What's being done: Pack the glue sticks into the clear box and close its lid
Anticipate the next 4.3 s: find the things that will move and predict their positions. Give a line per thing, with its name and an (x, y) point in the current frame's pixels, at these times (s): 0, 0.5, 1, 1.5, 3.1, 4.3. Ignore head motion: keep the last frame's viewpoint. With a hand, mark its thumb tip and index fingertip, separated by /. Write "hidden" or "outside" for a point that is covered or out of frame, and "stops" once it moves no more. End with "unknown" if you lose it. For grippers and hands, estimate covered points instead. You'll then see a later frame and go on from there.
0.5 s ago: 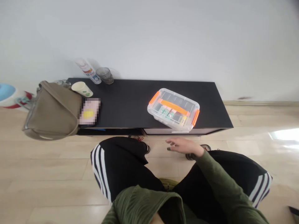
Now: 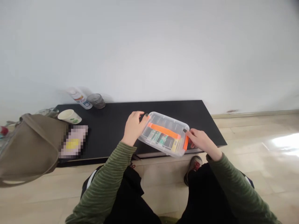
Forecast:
clear plastic box with orange latches: (164, 136) (164, 132) (162, 129) hidden (147, 117) (147, 117)
clear lid with orange handle: (164, 131) (164, 128) (161, 124) (165, 120) (200, 115) (200, 115)
yellow glue stick: (175, 145) (176, 140) (174, 133) (159, 115) stops
left hand: (148, 116)/(147, 116) (146, 120)/(144, 127) (140, 119)/(140, 127) unknown
right hand: (185, 130)/(191, 138) (187, 128)/(187, 133) (183, 119)/(181, 115) (189, 113)/(189, 106) (151, 129)/(154, 124) (170, 142)/(167, 130)

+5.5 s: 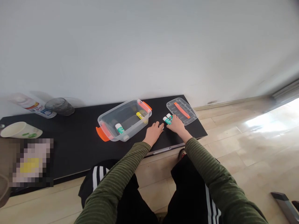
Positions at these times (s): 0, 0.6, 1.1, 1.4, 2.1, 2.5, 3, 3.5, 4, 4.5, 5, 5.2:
green and white glue stick: (120, 129) (120, 129) (120, 129) (117, 130) (137, 130) (150, 137) (168, 129) (175, 116) (173, 117) (173, 121) stops
yellow glue stick: (140, 116) (140, 116) (141, 122) (141, 122) (140, 120) (154, 118) (166, 116) (176, 114) (175, 115) stops
yellow glue stick cap: hidden hidden hidden hidden hidden (148, 130) (150, 123) (158, 127) stops
left hand: (162, 131)/(163, 126) (157, 135)/(163, 126) (147, 141)/(148, 130) (148, 140)/(151, 132) (133, 121)/(144, 126) (148, 127)/(148, 130) (150, 123)/(150, 126) (159, 130)/(156, 128) (158, 129)/(156, 127) (151, 132)/(149, 125) (150, 157)/(152, 154) (136, 121)/(138, 146)
right hand: (169, 126)/(172, 119) (164, 114)/(163, 107) (126, 123)/(134, 121) (112, 127)/(117, 123) (142, 132)/(140, 120) (152, 137)/(150, 130) (170, 133)/(168, 124) (173, 121)/(175, 115) (169, 121)/(171, 116) (173, 121)/(173, 116) (161, 162)/(160, 160) (171, 124)/(174, 145)

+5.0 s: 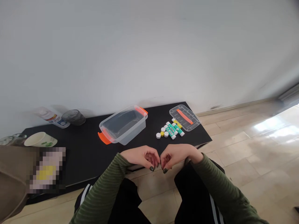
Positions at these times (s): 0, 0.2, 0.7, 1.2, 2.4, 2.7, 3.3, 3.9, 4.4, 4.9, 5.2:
green and white glue stick: (170, 132) (170, 132) (169, 132) (167, 131) (158, 129) (158, 129) (152, 137) (148, 138) (142, 139) stops
green and white glue stick: (172, 129) (172, 129) (172, 129) (172, 129) (172, 129) (172, 129) (172, 129) (171, 128) (168, 129) (166, 125) (161, 130)
white glue stick cap: (158, 135) (158, 135) (158, 135) (158, 135) (150, 125) (150, 125) (151, 130) (147, 131) (144, 132) stops
white glue stick cap: (166, 134) (166, 134) (166, 134) (166, 134) (166, 134) (166, 134) (166, 134) (166, 134) (162, 134) (151, 123) (151, 124)
left hand: (155, 163)/(157, 160) (141, 128)/(144, 151) (158, 132)/(158, 136) (159, 138)/(159, 136) (152, 125)/(152, 125) (152, 126)/(152, 125) (152, 130)/(151, 131) (158, 135)/(160, 131) (161, 137)/(163, 133) (151, 125)/(152, 124) (151, 125)/(152, 124)
right hand: (166, 167)/(164, 166) (173, 129)/(178, 150) (170, 127)/(172, 133) (168, 136)/(171, 135) (164, 134)/(163, 129) (164, 135)/(162, 131) (169, 133)/(169, 132) (173, 130)/(175, 130) (171, 133)/(173, 131) (168, 131)/(168, 128) (164, 135)/(163, 131)

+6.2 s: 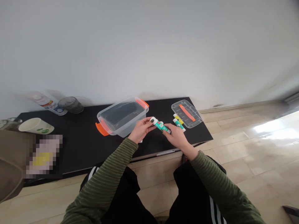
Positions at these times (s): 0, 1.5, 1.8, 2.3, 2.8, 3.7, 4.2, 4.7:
green and white glue stick: (161, 126) (150, 126) stops
yellow glue stick: (178, 119) (177, 117) (175, 118) (176, 116) (165, 124) (166, 127) (168, 124) (174, 123)
yellow glue stick cap: (161, 128) (161, 128) (161, 128) (160, 124) (160, 124) (161, 124) (164, 122) (172, 121)
left hand: (154, 121)/(155, 119) (159, 132)/(164, 128) (159, 132)/(163, 129) (159, 126)/(159, 124) (159, 124)/(157, 125) (162, 125)/(160, 124) (162, 124)/(161, 121) (162, 128)/(164, 125)
right hand: (164, 131)/(163, 127) (181, 120)/(179, 120) (178, 120)/(178, 120) (177, 120)/(178, 118) (166, 128)/(166, 126) (170, 130)/(166, 127) (171, 128)/(170, 126) (175, 127)/(177, 125)

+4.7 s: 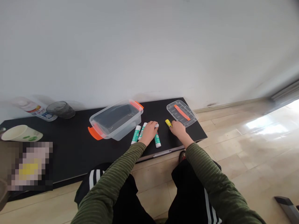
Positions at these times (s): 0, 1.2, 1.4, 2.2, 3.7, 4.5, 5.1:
green and white glue stick: (157, 139) (156, 128) (156, 127) (151, 131) (138, 135) (141, 126) (109, 129)
white glue stick cap: (156, 126) (149, 121) (150, 121) (145, 124) hidden (147, 116) (111, 126)
left hand: (158, 129)/(159, 126) (148, 119)/(150, 119) (149, 119)/(150, 119) (144, 124)/(146, 119) (100, 127)/(98, 126) stops
right hand: (171, 127)/(172, 125) (157, 133)/(157, 129) (158, 132)/(157, 126) (152, 133)/(149, 129) (129, 116)/(128, 112) (144, 126)/(149, 119) (118, 130)/(119, 126)

